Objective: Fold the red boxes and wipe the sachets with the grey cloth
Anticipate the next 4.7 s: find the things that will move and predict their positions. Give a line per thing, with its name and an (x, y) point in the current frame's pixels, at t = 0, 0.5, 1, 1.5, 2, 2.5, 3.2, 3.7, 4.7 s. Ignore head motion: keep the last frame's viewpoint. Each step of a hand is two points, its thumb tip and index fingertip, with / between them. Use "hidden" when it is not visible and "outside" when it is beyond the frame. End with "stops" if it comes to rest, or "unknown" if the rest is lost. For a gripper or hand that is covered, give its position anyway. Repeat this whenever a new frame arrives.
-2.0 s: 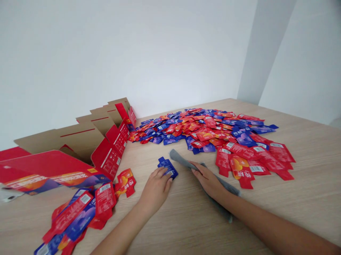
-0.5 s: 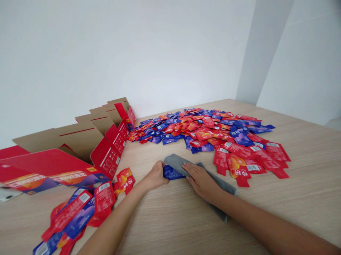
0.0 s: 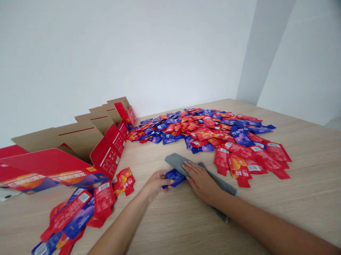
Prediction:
grey cloth: (197, 176) (201, 175) (198, 180) (197, 177) (197, 177) (194, 176) (198, 174) (192, 184) (194, 178)
blue sachet: (174, 178) (175, 182) (176, 182) (163, 178) (112, 182) (110, 186) stops
blue sachet: hidden hidden hidden hidden (155, 139) (159, 137) (169, 170) (181, 170) (173, 178)
left hand: (176, 182)/(173, 178) (177, 185)/(175, 180) (165, 194)/(171, 189) (146, 187)/(154, 179) (108, 205)/(118, 190) (160, 143)/(156, 138) (160, 183)/(171, 181) (173, 189)/(170, 175) (170, 182)/(172, 179)
right hand: (189, 179)/(181, 168) (189, 178)/(182, 170) (187, 180)/(179, 170) (188, 178)/(181, 171) (187, 179)/(180, 172) (187, 180)/(180, 171) (191, 168)/(185, 161) (180, 195)/(170, 186) (187, 178)/(178, 167)

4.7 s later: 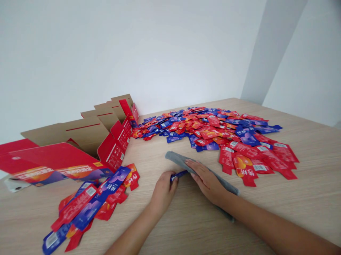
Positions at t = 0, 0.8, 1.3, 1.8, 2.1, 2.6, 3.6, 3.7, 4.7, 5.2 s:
grey cloth: (200, 176) (203, 174) (201, 175) (201, 175) (201, 172) (191, 190) (198, 187) (201, 182) stops
blue sachet: (179, 175) (161, 179) (84, 192) (85, 190) (85, 190) (85, 190) (85, 190) (85, 190) (85, 190) hidden
blue sachet: hidden hidden (175, 138) (175, 138) (176, 136) (185, 172) (179, 191) (179, 187) (102, 186) (78, 196)
left hand: (175, 179)/(177, 176) (155, 180)/(152, 184) (86, 200)/(78, 195) (162, 152)/(161, 145) (171, 142)/(173, 140) (179, 182)/(178, 186) (175, 193)/(179, 195) (173, 191)/(179, 192) (139, 181)/(137, 169) (111, 208)/(117, 191)
right hand: (193, 175)/(183, 164) (192, 178)/(184, 169) (192, 178)/(184, 170) (191, 180)/(184, 165) (193, 171)/(187, 164) (185, 191)/(174, 178) (187, 191)/(178, 180) (189, 186)/(180, 176) (191, 182)/(184, 173) (191, 183)/(184, 174)

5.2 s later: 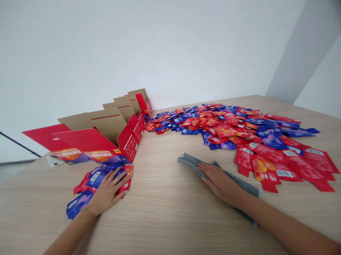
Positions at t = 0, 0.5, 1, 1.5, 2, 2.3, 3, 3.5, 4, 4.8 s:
grey cloth: (215, 178) (214, 176) (212, 172) (209, 178) (206, 180) (225, 164) (213, 179) (219, 173) (218, 171) (219, 167)
blue sachet: (101, 176) (92, 176) stops
blue sachet: hidden (192, 130) (194, 129) (184, 167) (190, 176) (197, 173) (190, 182) (123, 169) (119, 179) (119, 179)
left hand: (126, 190)/(132, 177) (158, 163)/(161, 151) (186, 134)/(188, 132) (183, 170)/(181, 173) (188, 180)/(188, 184) (183, 178)/(189, 174) (183, 184)/(189, 186) (131, 177)/(129, 166) (167, 138)/(161, 133) (170, 144)/(173, 136)
right hand: (203, 179)/(195, 169) (202, 180)/(194, 168) (202, 177)/(193, 167) (197, 180)/(190, 165) (194, 183)/(187, 170) (219, 155)/(212, 150) (200, 183)/(194, 171) (204, 173)/(200, 163) (202, 174)/(198, 163) (207, 162)/(202, 156)

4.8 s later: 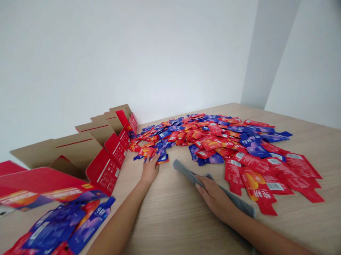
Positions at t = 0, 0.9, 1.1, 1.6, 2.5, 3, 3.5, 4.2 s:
grey cloth: (210, 189) (196, 213) (198, 209) (215, 192) (205, 185) (196, 209) (210, 184) (197, 195)
blue sachet: (151, 159) (189, 195) (187, 189) (186, 197) (108, 216) (100, 229) stops
red sachet: hidden hidden hidden (190, 227) (190, 227) (201, 199) (184, 215) (109, 209)
blue sachet: (161, 155) (168, 182) stops
left hand: (156, 165)/(160, 154) (175, 213)/(181, 209) (176, 213)/(180, 213) (175, 205)/(179, 203) (112, 218)/(113, 208) (187, 217)/(192, 214) (181, 209)/(182, 212) (118, 203)/(118, 192)
right hand: (197, 186)/(191, 177) (188, 225)/(176, 205) (187, 217)/(179, 199) (199, 185)/(193, 178) (200, 180)/(192, 182) (190, 213)/(181, 196) (200, 191)/(193, 181) (191, 206)/(181, 189)

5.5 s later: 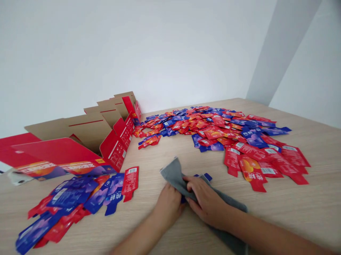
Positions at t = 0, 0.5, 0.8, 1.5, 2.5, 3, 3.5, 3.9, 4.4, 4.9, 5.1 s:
grey cloth: (200, 195) (215, 180) (195, 198) (208, 182) (206, 178) (195, 192) (206, 184) (207, 192) (211, 180) (206, 180) (206, 180)
blue sachet: (194, 186) (181, 178) (183, 185) (146, 171) (126, 173) stops
red sachet: hidden hidden hidden hidden (144, 146) (192, 175) (186, 182) (181, 187) (134, 179) (108, 180) (108, 180)
left hand: (182, 201)/(186, 186) (175, 181)/(174, 192) (182, 186)/(180, 188) (145, 178)/(143, 168) (147, 147)/(147, 145) (184, 182)/(183, 187) unknown
right hand: (192, 195)/(186, 189) (205, 166)/(197, 159) (187, 200)/(173, 188) (197, 179)/(189, 170) (195, 173)/(189, 166) (189, 190)/(178, 177) (191, 180)/(184, 170) (192, 187)/(184, 174) (196, 177)/(191, 168) (193, 178)/(187, 168) (193, 176)/(187, 167)

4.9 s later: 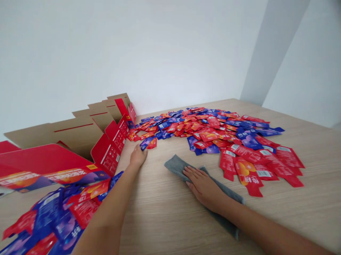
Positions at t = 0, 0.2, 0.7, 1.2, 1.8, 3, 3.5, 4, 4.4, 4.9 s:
grey cloth: (201, 186) (201, 185) (198, 196) (192, 197) (195, 203) (202, 182) (200, 187) (192, 205) (209, 178) (195, 199)
blue sachet: (145, 143) (145, 143) (169, 192) (179, 177) (183, 183) (121, 188) stops
red sachet: (152, 143) (152, 143) (152, 143) (152, 143) (152, 143) (154, 140) (175, 190) (182, 194) (182, 185) (186, 185)
left hand: (146, 150)/(140, 145) (141, 149)/(142, 148) (170, 188)/(169, 197) (172, 189)/(169, 197) (166, 200)/(173, 195) (159, 145)/(155, 145) (169, 183)/(175, 182) (176, 195)/(179, 190) (172, 197)/(179, 192) (176, 199)/(178, 190)
right hand: (188, 183)/(182, 172) (188, 181)/(182, 171) (183, 197)/(172, 181) (179, 203)/(169, 189) (179, 211)/(170, 194) (189, 179)/(182, 170) (186, 188)/(178, 173) (180, 206)/(172, 189) (198, 168)/(191, 161) (181, 202)/(172, 186)

